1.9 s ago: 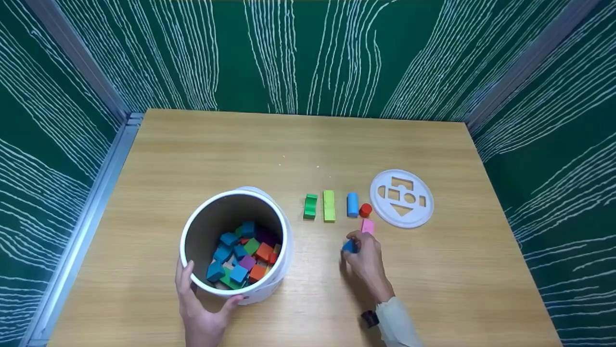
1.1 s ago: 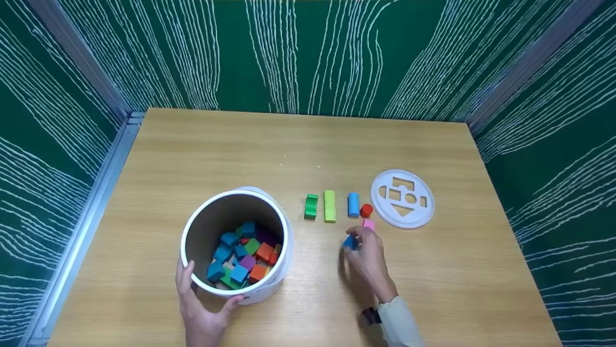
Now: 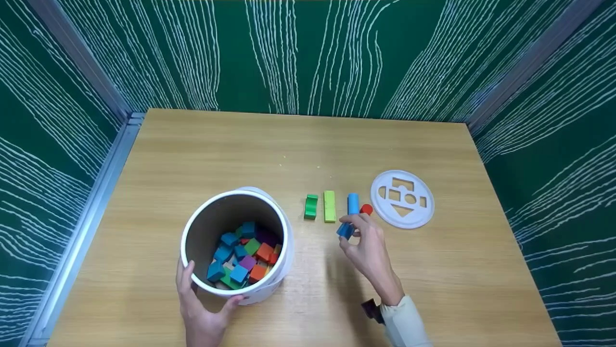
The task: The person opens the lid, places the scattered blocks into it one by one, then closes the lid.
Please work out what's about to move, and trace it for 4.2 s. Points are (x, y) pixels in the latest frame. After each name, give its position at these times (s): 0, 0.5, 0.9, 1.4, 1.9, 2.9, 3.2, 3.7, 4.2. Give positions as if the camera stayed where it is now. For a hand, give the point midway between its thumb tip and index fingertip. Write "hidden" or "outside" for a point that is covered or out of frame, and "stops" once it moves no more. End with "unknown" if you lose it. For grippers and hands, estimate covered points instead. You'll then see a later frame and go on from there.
dark blue rectangular block: (346, 230) (344, 226) (337, 222) (332, 219) (320, 219) (280, 224) (269, 230) (259, 235) (256, 237)
right hand: (352, 227) (349, 224) (343, 220) (337, 218) (325, 218) (285, 223) (271, 229) (264, 236) (262, 238)

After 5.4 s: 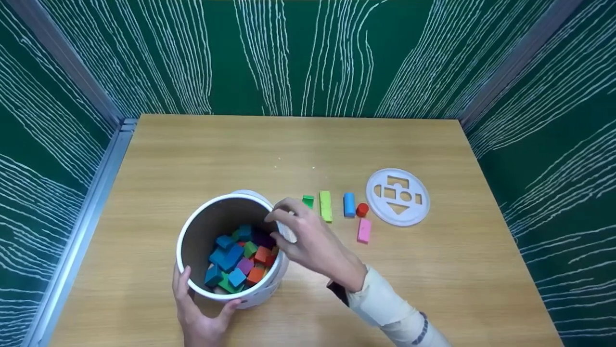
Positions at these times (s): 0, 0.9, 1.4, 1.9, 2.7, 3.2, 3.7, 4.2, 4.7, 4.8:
right hand: (279, 228) (324, 222) (340, 224) (358, 225) (371, 228) (370, 230) (373, 233) (371, 233) stops

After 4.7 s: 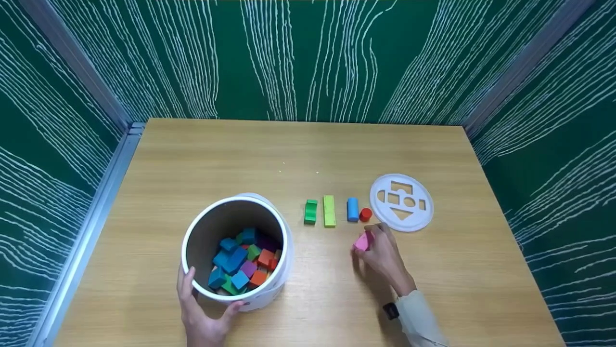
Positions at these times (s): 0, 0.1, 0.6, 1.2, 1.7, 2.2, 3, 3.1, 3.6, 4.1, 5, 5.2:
pink rectangular block: (362, 242) (361, 242) (356, 239) (344, 228) (334, 224) (317, 219) (279, 225) (275, 227) (265, 233) (263, 234) (258, 237) (261, 243)
right hand: (373, 237) (371, 238) (365, 237) (352, 227) (340, 221) (323, 218) (286, 225) (283, 226) (271, 235) (269, 235) (263, 240) (264, 240)

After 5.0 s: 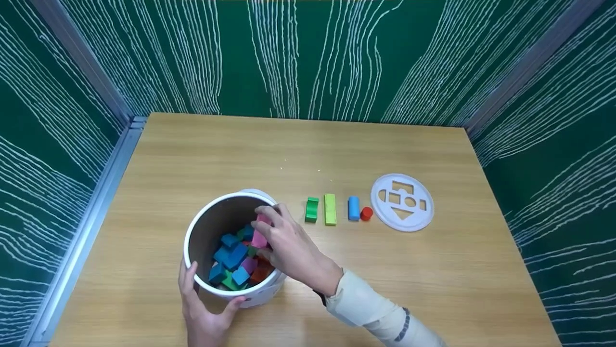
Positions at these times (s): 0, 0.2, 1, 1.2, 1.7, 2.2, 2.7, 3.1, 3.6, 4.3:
green arch block: (312, 209) (312, 209) (312, 209) (312, 209) (312, 209) (312, 209) (312, 209) (312, 208) (311, 216) (310, 224)
right hand: (266, 236) (266, 236) (279, 227) (287, 224) (312, 211) (316, 214) (317, 218) (317, 225) (317, 232) (321, 234)

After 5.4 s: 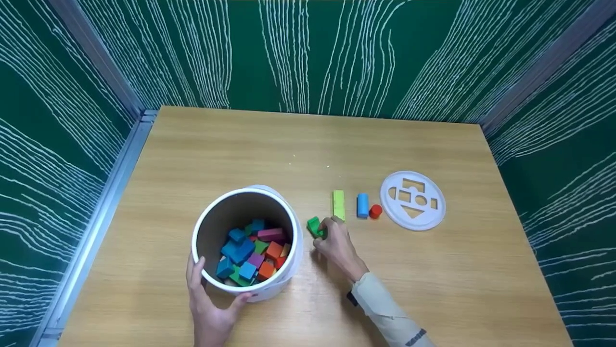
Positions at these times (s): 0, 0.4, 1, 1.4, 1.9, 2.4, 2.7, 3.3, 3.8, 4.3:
green arch block: (316, 227) (317, 226) (328, 218) (333, 212) (335, 206) (332, 202) (328, 201) (310, 203) (288, 214) (275, 223)
right hand: (331, 233) (333, 228) (343, 219) (348, 215) (350, 211) (347, 207) (345, 206) (326, 211) (302, 224) (288, 232)

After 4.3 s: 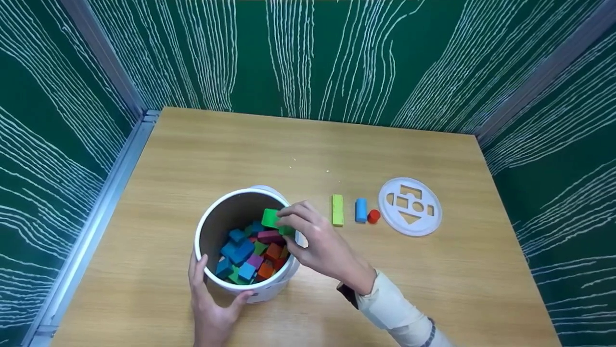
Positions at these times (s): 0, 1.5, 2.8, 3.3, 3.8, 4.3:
green arch block: (277, 222) (253, 240) stops
right hand: (290, 231) (271, 245) (319, 215) (333, 211) (339, 212) (341, 213)

